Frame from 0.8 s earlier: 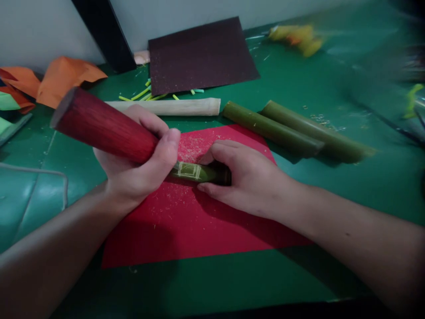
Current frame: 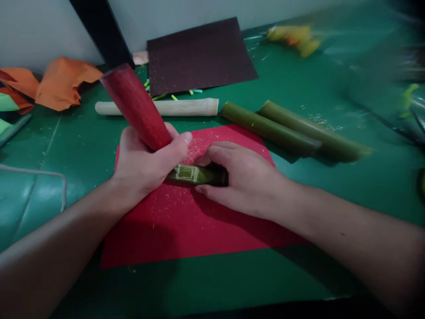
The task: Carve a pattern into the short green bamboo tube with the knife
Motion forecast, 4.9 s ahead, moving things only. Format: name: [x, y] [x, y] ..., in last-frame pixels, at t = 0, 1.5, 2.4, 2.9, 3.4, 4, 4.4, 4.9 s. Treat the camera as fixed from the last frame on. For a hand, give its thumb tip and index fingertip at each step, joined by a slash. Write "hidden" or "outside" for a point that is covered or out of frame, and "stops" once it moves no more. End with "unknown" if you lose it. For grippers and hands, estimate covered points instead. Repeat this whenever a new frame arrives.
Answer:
carving knife with red wooden handle: [141, 113] [127, 118] [130, 123] [141, 109] [149, 133] [138, 145] [125, 142] [145, 145]
short green bamboo tube with carved pattern: [191, 175] [192, 176] [192, 176] [196, 177] [206, 177] [207, 176] [197, 177] [209, 179]
left hand: [189, 133]/[178, 151] [197, 133]/[181, 152] [191, 135]/[179, 156] [217, 139]/[198, 159] [212, 150]/[199, 170] [212, 155]/[199, 173] [208, 144]/[196, 164] [213, 158]/[201, 176]
right hand: [201, 182]/[201, 170] [204, 184]/[202, 172] [207, 182]/[203, 172] [198, 184]/[197, 169] [195, 184]/[201, 172] [195, 184]/[202, 174] [197, 185]/[202, 174] [200, 182]/[209, 178]

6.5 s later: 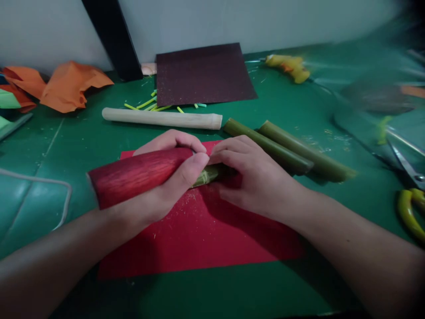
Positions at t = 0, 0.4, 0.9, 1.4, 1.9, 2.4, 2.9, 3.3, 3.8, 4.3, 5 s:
carving knife with red wooden handle: [149, 171] [170, 193] [199, 209] [336, 173] [304, 163] [295, 161] [283, 135] [269, 125] [252, 126] [259, 123] [262, 127]
short green bamboo tube with carved pattern: [203, 176] [212, 171] [192, 175] [209, 172] [205, 173] [204, 173] [203, 172] stops
left hand: [208, 152]/[204, 153] [216, 175]/[210, 140] [224, 206]/[217, 138] [197, 169]/[209, 155] [194, 172]/[212, 157] [198, 176]/[213, 157] [199, 174]/[211, 155] [204, 175]/[211, 149] [207, 171]/[214, 150] stops
right hand: [217, 180]/[206, 169] [214, 173]/[202, 151] [212, 191]/[202, 172] [238, 152]/[247, 157] [227, 158]/[228, 160] [214, 158]/[222, 160] [214, 143]/[220, 152] [209, 138]/[215, 150] [205, 136]/[209, 147] [207, 139]/[212, 152] [209, 139]/[211, 152]

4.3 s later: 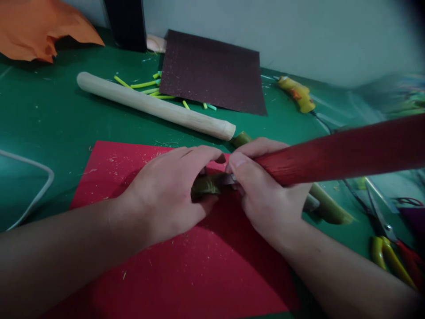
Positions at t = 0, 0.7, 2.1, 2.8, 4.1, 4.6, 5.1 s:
carving knife with red wooden handle: [322, 159] [328, 167] [325, 176] [325, 180] hidden [354, 157] [365, 183]
left hand: [210, 192]/[222, 165] [211, 189]/[221, 167] [213, 188]/[223, 160] [212, 188]/[222, 164] [193, 180]/[224, 153] [187, 167]/[224, 151] [221, 193]/[208, 169]
right hand: [226, 155]/[233, 176] [230, 156]/[231, 176] [223, 161]/[225, 184] [226, 156]/[228, 173] unknown

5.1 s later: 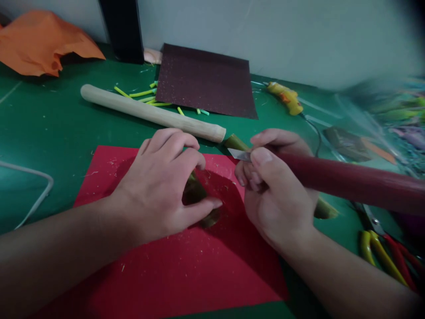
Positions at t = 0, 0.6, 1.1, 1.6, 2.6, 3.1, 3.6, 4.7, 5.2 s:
carving knife with red wooden handle: [325, 177] [326, 177] [327, 171] [324, 173] [323, 187] [293, 167] [283, 170] [289, 174] [289, 179]
short green bamboo tube with carved pattern: [195, 190] [182, 164] [197, 177] [211, 186] [206, 193] [203, 193] [201, 194] [201, 191] [199, 189]
left hand: [212, 191]/[201, 170] [223, 223]/[203, 206] [207, 232]/[207, 230] [210, 232]/[201, 245] [200, 203]/[197, 196] [204, 201]/[191, 199] [203, 201]/[194, 196] [201, 199]/[191, 196] [198, 196]/[186, 193]
right hand: [250, 147]/[256, 145] [249, 144]/[258, 149] [260, 139]/[253, 159] [233, 160]/[234, 181] [225, 173]/[231, 197] [213, 178]/[227, 196] [209, 176]/[226, 194] [210, 179]/[225, 199] [208, 181]/[227, 202]

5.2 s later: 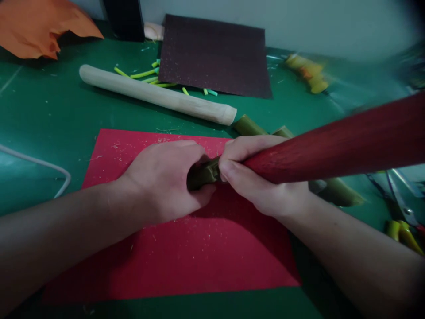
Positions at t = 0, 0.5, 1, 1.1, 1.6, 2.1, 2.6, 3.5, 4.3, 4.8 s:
carving knife with red wooden handle: [319, 152] [321, 150] [325, 150] [325, 151] [328, 152] [325, 146] [322, 161] [319, 165] [321, 150] [317, 168]
right hand: [217, 161]/[238, 183] [221, 168]/[240, 189] [219, 164]/[233, 185] [220, 168]/[239, 188] [222, 167]/[238, 188] [221, 156]/[235, 177] [222, 158]/[234, 176] [220, 175]/[237, 192] [221, 161]/[233, 183] [222, 173]/[244, 191]

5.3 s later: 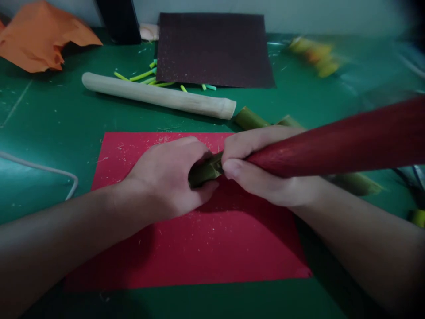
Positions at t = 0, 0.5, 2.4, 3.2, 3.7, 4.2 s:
carving knife with red wooden handle: [322, 150] [310, 151] [316, 143] [313, 158] [314, 149] [318, 158]
right hand: [223, 159]/[236, 176] [219, 155]/[235, 171] [222, 153]/[240, 170] [223, 165]/[240, 183] [223, 156]/[237, 169] [224, 172]/[246, 188]

